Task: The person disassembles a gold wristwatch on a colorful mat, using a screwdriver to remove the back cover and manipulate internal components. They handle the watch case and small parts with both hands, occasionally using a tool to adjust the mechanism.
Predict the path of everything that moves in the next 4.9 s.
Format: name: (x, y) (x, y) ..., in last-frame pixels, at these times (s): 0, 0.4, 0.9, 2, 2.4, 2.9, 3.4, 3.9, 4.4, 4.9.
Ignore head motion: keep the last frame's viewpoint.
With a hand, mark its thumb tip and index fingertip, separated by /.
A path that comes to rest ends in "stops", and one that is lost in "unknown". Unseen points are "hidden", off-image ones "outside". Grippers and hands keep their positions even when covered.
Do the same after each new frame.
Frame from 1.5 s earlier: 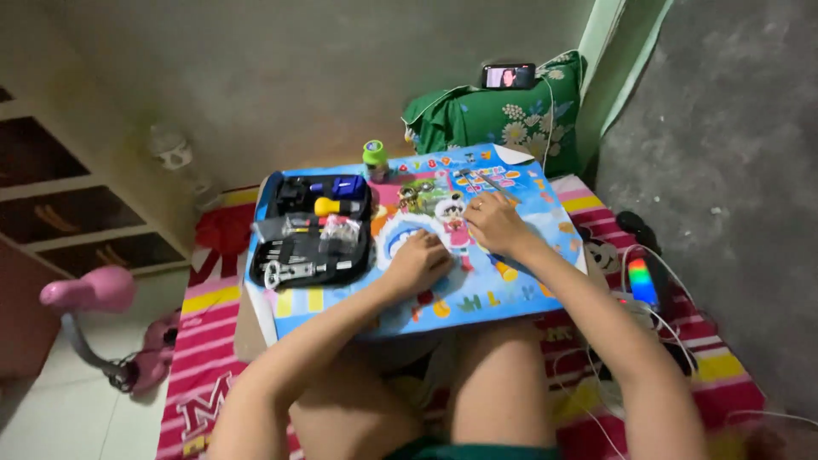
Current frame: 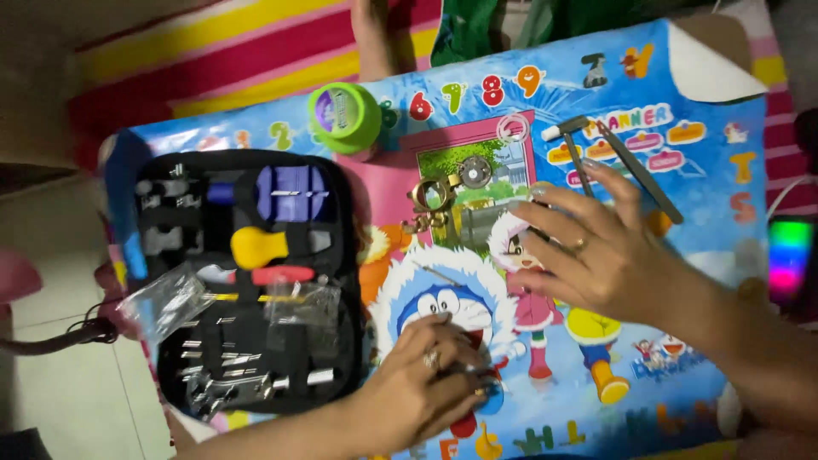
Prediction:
gold watch band piece: (483, 372) (495, 342) (436, 259) (439, 246) (440, 251) (440, 253) (434, 247) (435, 253) (424, 259) (408, 265)
left hand: (480, 398)/(486, 382) (493, 357)/(477, 351) (434, 262)/(427, 260) (436, 247)/(430, 247) (437, 250)/(432, 251) (433, 261)/(436, 247) (431, 249)/(430, 248) (433, 256)/(428, 258) (416, 270)/(416, 260) (403, 279)/(401, 265)
right hand: (509, 281)/(525, 242) (499, 256)/(524, 242) (771, 301)/(768, 293) (555, 315)/(564, 302) (640, 311)/(578, 327) (724, 383)/(629, 382) (532, 305)/(554, 305) (561, 305)/(568, 310) (509, 348)/(507, 331) (460, 260)/(447, 242)

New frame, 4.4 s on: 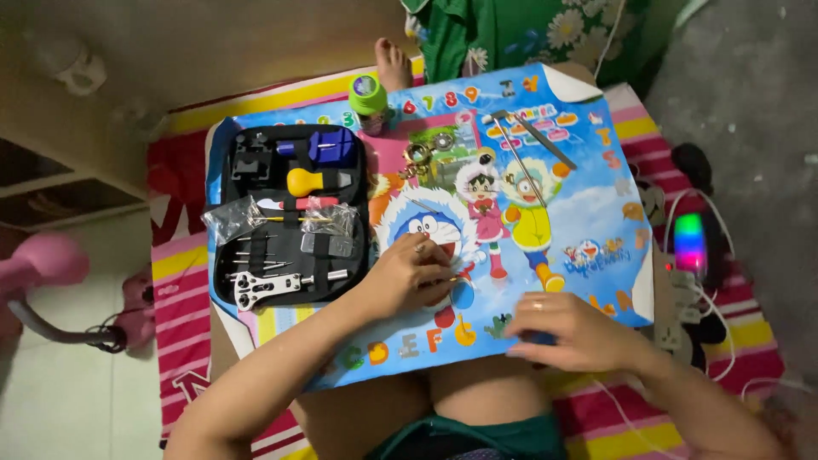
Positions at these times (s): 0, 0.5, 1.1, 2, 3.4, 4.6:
left hand: (447, 286)/(450, 277) (436, 291)/(436, 280) (438, 288)/(442, 281) (438, 283)/(436, 275) (439, 280)/(438, 270) (446, 283)/(451, 231)
right hand: (513, 354)/(512, 341) (483, 283)/(474, 270) (459, 306)/(468, 303) (449, 287)/(447, 282) (496, 183)/(496, 181) (483, 189)/(483, 190)

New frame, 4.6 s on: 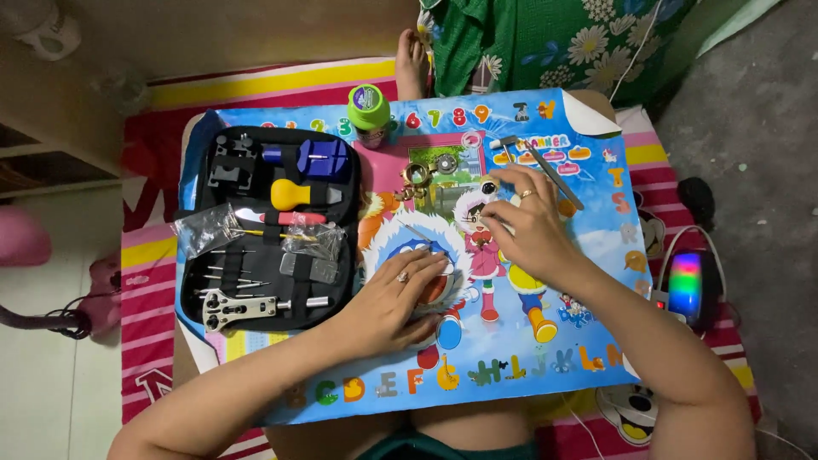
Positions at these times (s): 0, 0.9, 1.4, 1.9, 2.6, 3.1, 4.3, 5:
tiny metal watch pin: hidden hidden hidden (449, 272) (446, 278) (448, 279) (450, 286) (446, 302)
left hand: (436, 317)/(447, 262) (441, 319)/(450, 271) (438, 319)/(449, 272) (435, 315)/(443, 273) (435, 316)/(440, 281) (434, 314)/(438, 282) (435, 318)/(439, 285) (435, 311)/(425, 293)
right hand: (485, 214)/(486, 216) (480, 212)/(487, 213) (475, 233)/(467, 238) (458, 268)/(447, 271) (459, 280)/(460, 270) (458, 285)/(454, 272) (470, 271)/(466, 269) (458, 302)/(443, 300)

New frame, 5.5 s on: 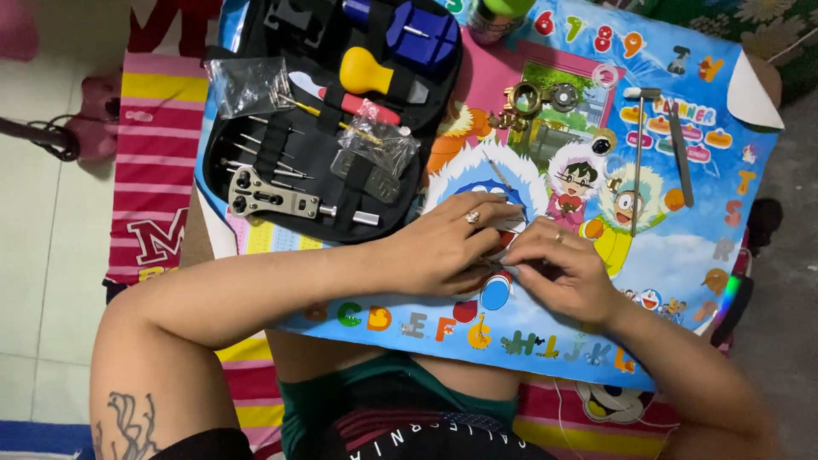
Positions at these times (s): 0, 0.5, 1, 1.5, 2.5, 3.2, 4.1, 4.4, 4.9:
left hand: (491, 266)/(486, 245) (490, 264)/(485, 245) (490, 265)/(486, 245) (491, 262)/(489, 248) (492, 259)/(489, 248) (492, 259)/(489, 250) (505, 252)/(500, 250) (498, 255)/(488, 252) (496, 254)/(486, 249)

